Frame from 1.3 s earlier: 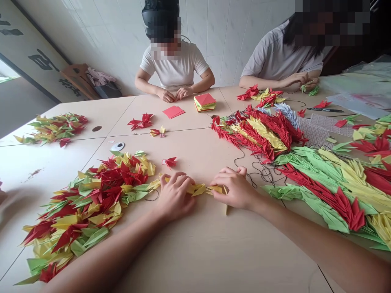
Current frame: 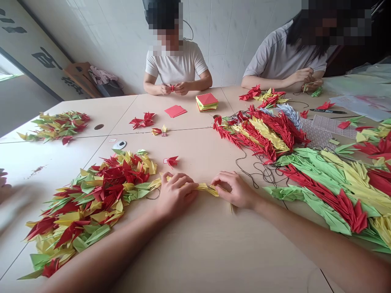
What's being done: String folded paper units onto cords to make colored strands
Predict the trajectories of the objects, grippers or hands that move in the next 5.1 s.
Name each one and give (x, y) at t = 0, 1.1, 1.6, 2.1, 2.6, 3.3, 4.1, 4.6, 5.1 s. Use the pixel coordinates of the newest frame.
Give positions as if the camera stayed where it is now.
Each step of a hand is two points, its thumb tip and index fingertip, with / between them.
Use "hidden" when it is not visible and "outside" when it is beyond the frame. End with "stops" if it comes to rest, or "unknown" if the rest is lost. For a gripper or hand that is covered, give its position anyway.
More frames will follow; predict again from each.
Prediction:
yellow paper cranes strung on black cord: (205, 188) (208, 192) (207, 192) (206, 190) (207, 189) (207, 190) (210, 189) (212, 188) (213, 185)
left hand: (196, 187)/(199, 187) (199, 191)/(204, 193) (201, 192)/(206, 193) (198, 187)/(202, 190) (198, 188)/(203, 191) (201, 189)/(204, 191) (198, 188)/(199, 191) stops

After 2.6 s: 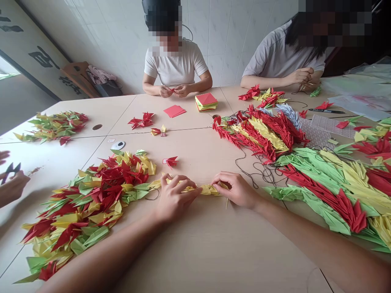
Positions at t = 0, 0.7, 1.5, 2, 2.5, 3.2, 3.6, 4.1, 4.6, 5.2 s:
yellow paper cranes strung on black cord: (207, 190) (207, 191) (210, 190) (212, 188) (213, 186) (218, 182) (218, 183) (212, 186) stops
left hand: (197, 189)/(202, 191) (200, 190)/(203, 191) (197, 189)/(198, 191) (196, 188)/(198, 192) (197, 190)/(199, 193) (196, 190)/(198, 193) (196, 190)/(198, 193) (196, 190)/(198, 193) (197, 190)/(199, 193) (192, 191)/(193, 180)
right hand: (215, 184)/(213, 189) (212, 188)/(211, 192) (216, 188)/(214, 191) (218, 187)/(216, 190) (218, 194)/(213, 182) (229, 178)/(229, 183) (234, 177)/(232, 180) (216, 191)/(209, 182) (215, 190)/(213, 181) (216, 183)/(211, 179)

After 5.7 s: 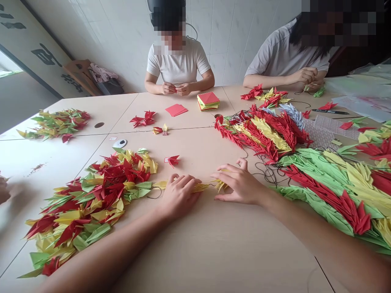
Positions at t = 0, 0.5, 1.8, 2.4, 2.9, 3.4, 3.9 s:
left hand: (200, 189)/(200, 184) (205, 193)/(203, 185) (198, 188)/(201, 190) (197, 193)/(196, 193) (206, 200)/(201, 192) (202, 191)/(201, 193) (204, 192)/(202, 194)
right hand: (214, 195)/(211, 177) (214, 186)/(212, 189) (213, 183)/(211, 182) (218, 179)/(218, 184) (216, 184)/(214, 190) (216, 187)/(209, 185) (214, 189)/(215, 189)

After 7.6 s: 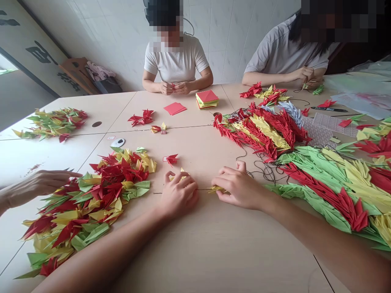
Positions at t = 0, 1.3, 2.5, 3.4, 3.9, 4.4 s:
yellow paper cranes strung on black cord: (216, 190) (224, 183) (206, 187) (209, 186) (209, 183) (209, 182)
left hand: (194, 189)/(195, 191) (197, 194)/(199, 174) (201, 188)/(202, 185) (200, 191)/(204, 179) (200, 188)/(202, 176) (199, 187)/(196, 188)
right hand: (218, 189)/(218, 190) (222, 182)/(221, 181) (211, 184)/(215, 189) (213, 183)/(216, 186) (214, 179)/(216, 183) (216, 178)/(217, 182)

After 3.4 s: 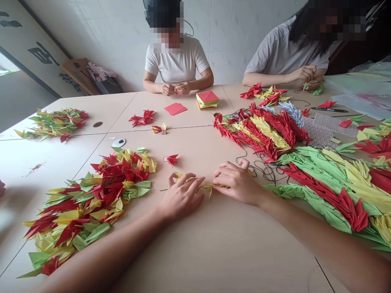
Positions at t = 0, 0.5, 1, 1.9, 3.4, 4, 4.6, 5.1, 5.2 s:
left hand: (200, 191)/(204, 179) (200, 188)/(203, 176) (200, 187)/(196, 188) (200, 194)/(192, 195) (201, 193)/(194, 199) (200, 189)/(199, 190) (202, 191)/(200, 191) (200, 189)/(196, 195) (201, 189)/(196, 195)

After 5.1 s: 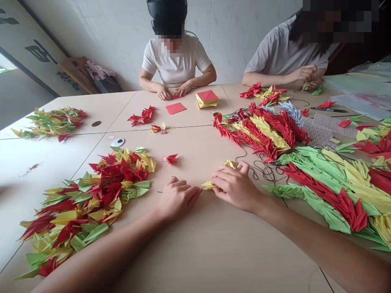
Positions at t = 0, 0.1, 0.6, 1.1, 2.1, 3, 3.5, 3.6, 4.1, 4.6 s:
yellow paper cranes strung on black cord: (210, 186) (210, 186) (210, 188) (213, 187) (216, 184) (217, 179) (203, 187) (203, 185) (211, 180) (215, 175)
left hand: (200, 189)/(195, 195) (200, 189)/(196, 195) (202, 191)/(195, 198) (206, 198)/(205, 196) (202, 195)/(201, 181) (195, 189)/(199, 177) (203, 195)/(201, 176) (200, 192)/(200, 176) (193, 187)/(197, 181) (196, 188)/(188, 192)
right hand: (216, 183)/(217, 187) (216, 184)/(216, 186) (209, 188)/(205, 188) (208, 189)/(207, 188) (213, 185)/(212, 184) (214, 185)/(210, 177) (213, 182)/(214, 187) (214, 180)/(215, 185) (218, 177)/(217, 180) (221, 172)/(221, 177)

